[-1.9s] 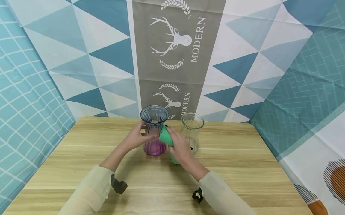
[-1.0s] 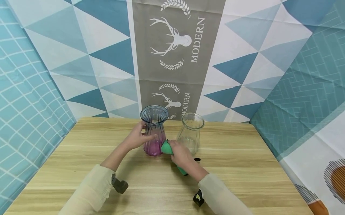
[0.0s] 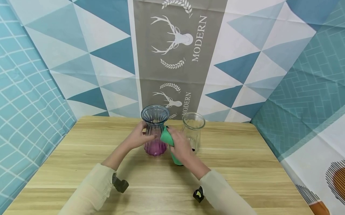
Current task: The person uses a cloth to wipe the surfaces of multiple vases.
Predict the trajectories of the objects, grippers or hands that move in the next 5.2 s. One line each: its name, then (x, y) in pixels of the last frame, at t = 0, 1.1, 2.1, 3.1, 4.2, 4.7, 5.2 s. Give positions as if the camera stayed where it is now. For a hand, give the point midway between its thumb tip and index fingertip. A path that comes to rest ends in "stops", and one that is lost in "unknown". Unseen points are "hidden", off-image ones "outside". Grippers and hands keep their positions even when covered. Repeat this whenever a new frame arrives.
green cleaning cloth: (170, 143) (174, 150) (173, 154) (172, 142) (175, 156) (174, 149) (172, 143)
right hand: (166, 137) (168, 142) (167, 146) (169, 134) (169, 148) (170, 140) (167, 133)

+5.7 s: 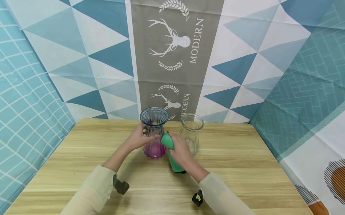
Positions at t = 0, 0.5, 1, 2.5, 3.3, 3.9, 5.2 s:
green cleaning cloth: (171, 150) (174, 158) (172, 145) (174, 155) (171, 147) (175, 160) (171, 148)
right hand: (166, 142) (168, 149) (167, 135) (168, 146) (166, 138) (167, 150) (166, 138)

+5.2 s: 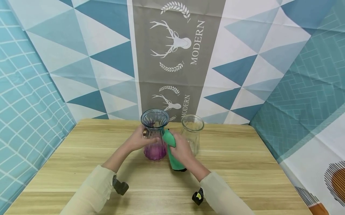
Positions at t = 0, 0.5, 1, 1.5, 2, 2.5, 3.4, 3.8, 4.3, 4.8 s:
green cleaning cloth: (171, 149) (175, 159) (175, 155) (172, 146) (173, 153) (176, 160) (171, 145) (173, 153) (176, 160) (174, 145)
right hand: (167, 139) (168, 149) (169, 145) (167, 135) (167, 143) (169, 151) (166, 134) (168, 142) (169, 153) (168, 134)

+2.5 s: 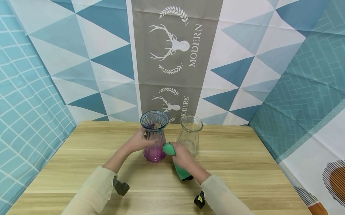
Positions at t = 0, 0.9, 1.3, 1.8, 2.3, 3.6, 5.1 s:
green cleaning cloth: (175, 160) (170, 146) (173, 154) (175, 161) (173, 146) (175, 157) (172, 147)
right hand: (169, 151) (166, 135) (167, 143) (169, 153) (168, 135) (168, 148) (167, 136)

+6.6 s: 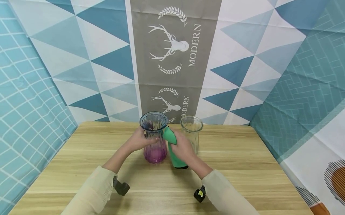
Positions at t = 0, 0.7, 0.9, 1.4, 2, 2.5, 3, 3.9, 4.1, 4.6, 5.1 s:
green cleaning cloth: (172, 146) (171, 148) (172, 151) (175, 158) (176, 157) (172, 144) (170, 148) (175, 155) (174, 149) (170, 147) (172, 152)
right hand: (168, 136) (166, 137) (166, 141) (167, 149) (168, 147) (166, 133) (165, 137) (168, 146) (168, 140) (164, 139) (165, 144)

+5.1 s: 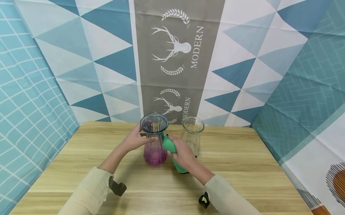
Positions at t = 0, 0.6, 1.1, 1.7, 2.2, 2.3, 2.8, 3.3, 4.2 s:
green cleaning cloth: (174, 153) (172, 146) (174, 154) (177, 159) (174, 147) (173, 146) (172, 148) (176, 158) (173, 147)
right hand: (167, 144) (167, 137) (167, 145) (170, 152) (168, 138) (168, 137) (167, 138) (168, 150) (167, 138)

